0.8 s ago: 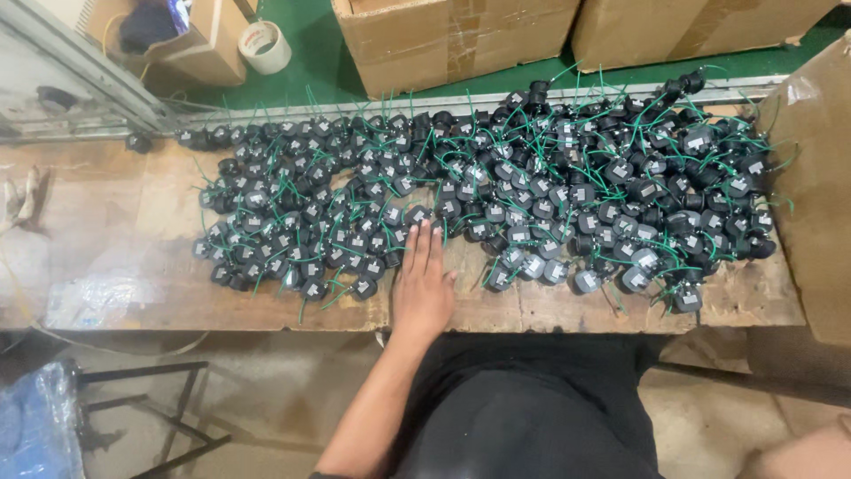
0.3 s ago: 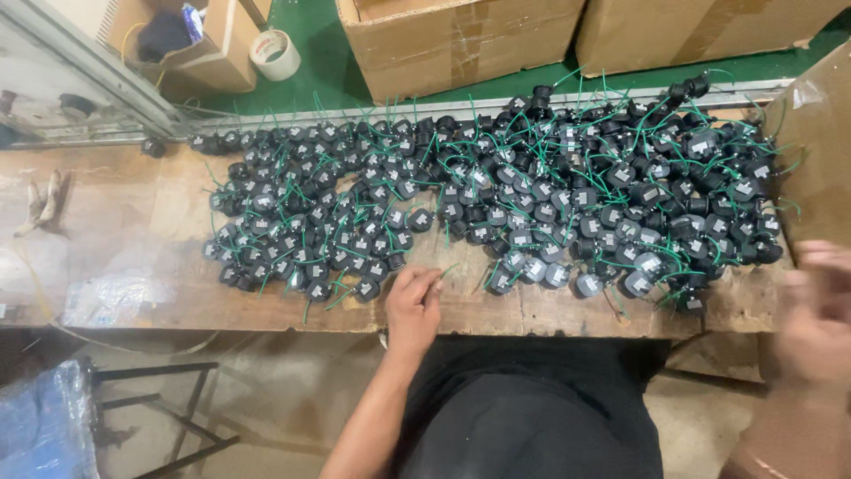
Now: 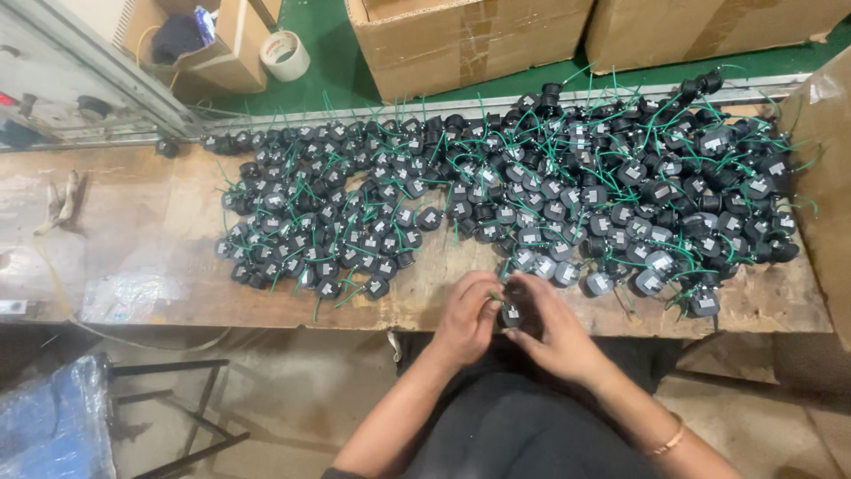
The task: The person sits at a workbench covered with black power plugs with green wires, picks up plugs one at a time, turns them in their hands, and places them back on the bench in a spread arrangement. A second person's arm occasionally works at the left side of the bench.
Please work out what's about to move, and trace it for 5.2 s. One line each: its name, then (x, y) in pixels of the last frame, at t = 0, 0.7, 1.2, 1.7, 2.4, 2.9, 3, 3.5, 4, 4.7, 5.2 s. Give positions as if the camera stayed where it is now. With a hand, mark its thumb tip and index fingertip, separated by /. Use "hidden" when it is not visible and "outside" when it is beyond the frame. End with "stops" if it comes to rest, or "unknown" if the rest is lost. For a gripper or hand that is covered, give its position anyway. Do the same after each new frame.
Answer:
black plug with green wire: (512, 314) (522, 319) (522, 332) (548, 348) (546, 350) (545, 353) (544, 351) hidden hidden (558, 344) (538, 366)
black plug with green wire: (492, 277) (492, 277) (492, 277) (477, 294) (534, 339) hidden hidden hidden hidden hidden hidden
black plug with green wire: (544, 266) (544, 266) (544, 266) (544, 266) (544, 266) (544, 266) (538, 274) (528, 344) (529, 356) (542, 319) (514, 357)
left hand: (496, 302)/(498, 296) (514, 329)/(515, 315) (515, 335)/(506, 324) (493, 299)/(480, 265) (526, 351)/(528, 336) (507, 313)/(524, 299) (512, 314)/(531, 294) (513, 320)/(512, 310) (533, 336)/(512, 325) (505, 295)/(511, 293) (525, 351)/(496, 339)
right hand: (516, 334)/(521, 279) (516, 331)/(517, 297) (511, 339)/(521, 320) (528, 352)/(534, 331) (517, 361)/(521, 339) (523, 363)/(527, 344) (525, 363)/(523, 336) (512, 369)/(512, 325) (514, 379)/(516, 343) (528, 351)/(526, 304) (504, 377)/(507, 354)

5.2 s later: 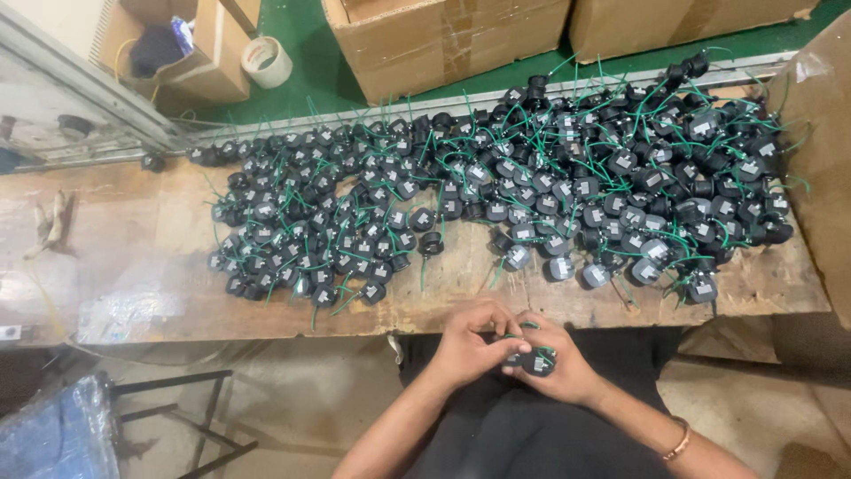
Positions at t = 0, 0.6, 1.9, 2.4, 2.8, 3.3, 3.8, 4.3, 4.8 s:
black plug with green wire: (541, 361) (557, 353) (581, 337) (581, 335) (580, 333) (580, 331) (574, 349) (583, 329) (576, 332)
black plug with green wire: (516, 355) (529, 346) (565, 317) (582, 300) (573, 306) (576, 303) (573, 322) (576, 302) (560, 301)
black plug with green wire: (431, 243) (431, 243) (533, 334) (555, 309) (542, 306) (539, 304) (543, 312) (541, 308) (530, 309)
black plug with green wire: (500, 243) (500, 243) (500, 243) (480, 263) (525, 311) (531, 329) (531, 333) (539, 336) (528, 336)
black plug with green wire: (517, 257) (517, 257) (517, 257) (517, 257) (517, 257) (517, 257) (517, 257) (498, 261) (486, 282)
left hand: (527, 347)/(498, 337) (420, 275)/(416, 271) (495, 282)/(495, 274) (474, 276)/(481, 258) (512, 311)/(516, 301) (507, 321)/(516, 311) (523, 317)/(507, 309) (468, 259)/(474, 250) (477, 275)/(461, 247)
right hand: (508, 374)/(510, 351) (518, 367)/(518, 342) (551, 344)/(547, 311) (578, 315)/(563, 286) (556, 332)/(556, 294) (541, 337)/(558, 297) (530, 347)/(558, 308) (556, 332)/(555, 290) (559, 338)/(548, 281)

